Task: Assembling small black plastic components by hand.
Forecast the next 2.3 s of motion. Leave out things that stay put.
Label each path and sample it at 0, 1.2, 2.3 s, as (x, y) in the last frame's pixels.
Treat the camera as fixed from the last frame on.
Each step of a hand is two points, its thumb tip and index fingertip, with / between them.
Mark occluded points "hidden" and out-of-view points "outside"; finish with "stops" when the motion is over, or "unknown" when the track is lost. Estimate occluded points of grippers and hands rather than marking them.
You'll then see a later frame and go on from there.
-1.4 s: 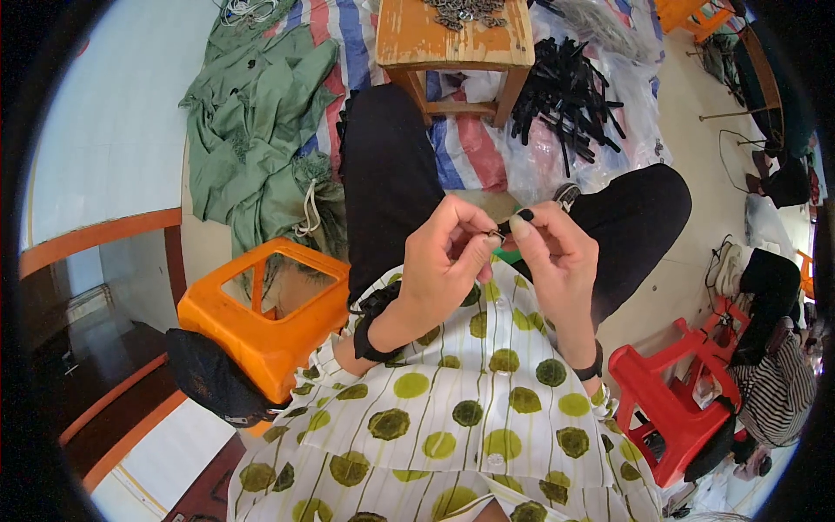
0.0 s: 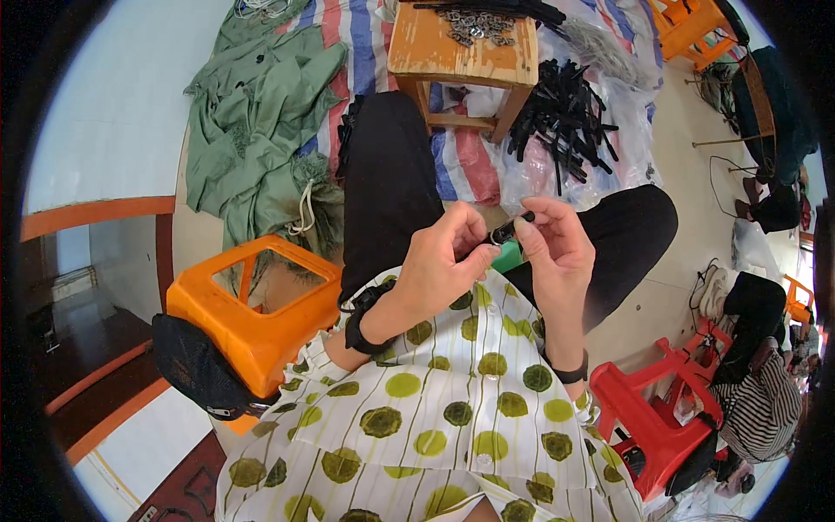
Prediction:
left hand: (490, 250)/(478, 240) (499, 252)/(507, 263) (491, 239)/(501, 236)
right hand: (522, 228)/(527, 207) (533, 188)/(524, 208) (518, 219)/(519, 216)

